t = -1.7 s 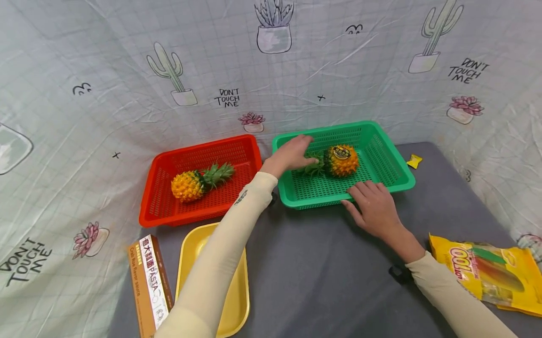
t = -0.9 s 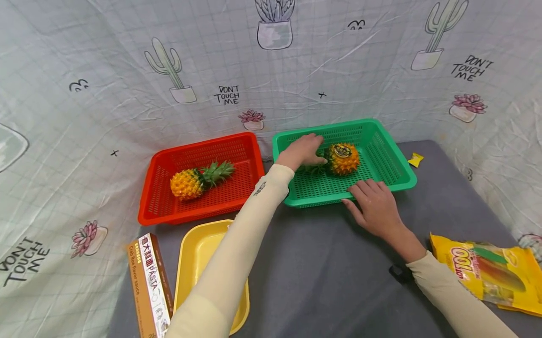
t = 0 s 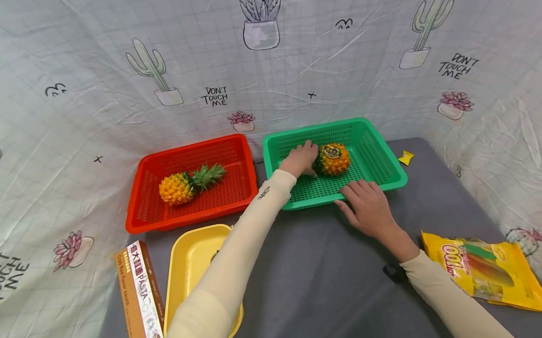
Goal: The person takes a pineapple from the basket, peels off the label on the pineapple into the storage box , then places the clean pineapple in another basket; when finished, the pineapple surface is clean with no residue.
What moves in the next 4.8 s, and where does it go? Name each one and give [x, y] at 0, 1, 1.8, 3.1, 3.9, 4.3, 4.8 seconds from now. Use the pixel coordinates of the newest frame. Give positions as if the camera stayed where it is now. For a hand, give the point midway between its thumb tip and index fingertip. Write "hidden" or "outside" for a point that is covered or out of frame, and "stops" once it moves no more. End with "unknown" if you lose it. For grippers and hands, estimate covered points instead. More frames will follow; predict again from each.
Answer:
pineapple with green crown: [330, 160] [331, 156] [325, 155] [307, 226] [310, 251] stops
round black and gold label: [332, 151] [335, 146] [330, 147] [312, 219] [319, 250] [314, 251] [314, 251]
left hand: [315, 163] [315, 153] [309, 156] [290, 224] [297, 248] [297, 252] [298, 253]

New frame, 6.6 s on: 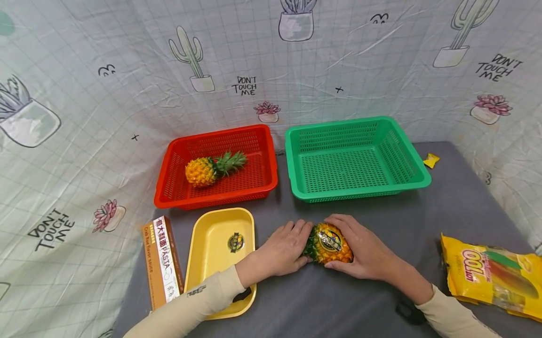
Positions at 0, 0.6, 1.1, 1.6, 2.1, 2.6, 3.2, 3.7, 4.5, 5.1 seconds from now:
round black and gold label: [330, 240] [330, 240] [330, 240] [331, 242] [332, 242] [332, 240] [313, 230] [274, 210] [233, 227] [223, 235]
left hand: [312, 244] [312, 245] [318, 238] [322, 233] [325, 236] [325, 236] [307, 225] [267, 208] [224, 223] [209, 229]

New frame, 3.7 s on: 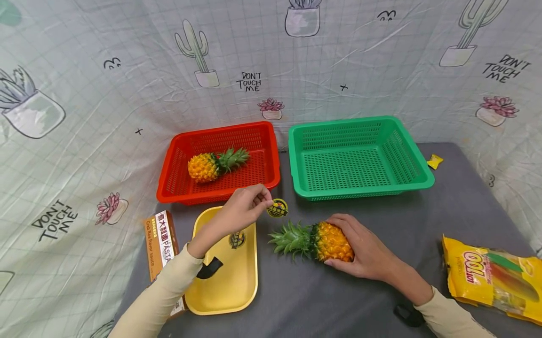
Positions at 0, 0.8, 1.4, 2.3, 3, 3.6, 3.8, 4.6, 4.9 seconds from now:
round black and gold label: [277, 207] [235, 223] [224, 231] stops
left hand: [270, 205] [226, 219] [211, 225] [218, 229] [242, 230] [279, 222] [295, 222] [338, 246] [343, 246]

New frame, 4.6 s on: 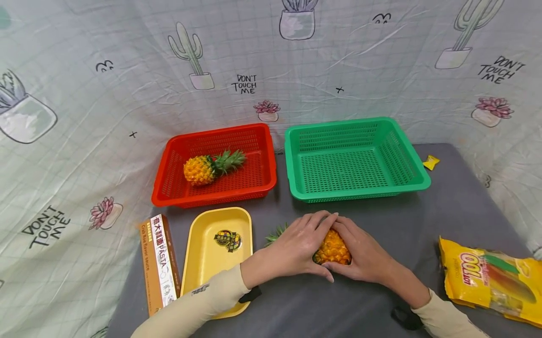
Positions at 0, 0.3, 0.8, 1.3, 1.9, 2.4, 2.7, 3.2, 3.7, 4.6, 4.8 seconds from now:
pineapple with green crown: [327, 248] [330, 250] [330, 247] [329, 244] [329, 245] [330, 246] [330, 246] [330, 245] [334, 250] [313, 202] [292, 182]
left hand: [335, 249] [339, 249] [333, 245] [328, 245] [327, 245] [328, 246] [328, 246] [328, 247] [334, 253] [314, 206] [294, 187]
right hand: [323, 245] [324, 246] [323, 244] [328, 244] [342, 216] [357, 192] stops

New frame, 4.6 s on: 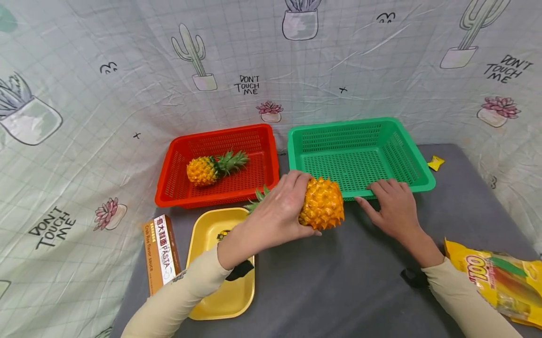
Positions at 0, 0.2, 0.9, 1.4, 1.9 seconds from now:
pineapple with green crown: [315, 203] [294, 184] [248, 155] [249, 161] [250, 171]
left hand: [316, 208] [296, 189] [249, 159] [248, 166] [247, 171]

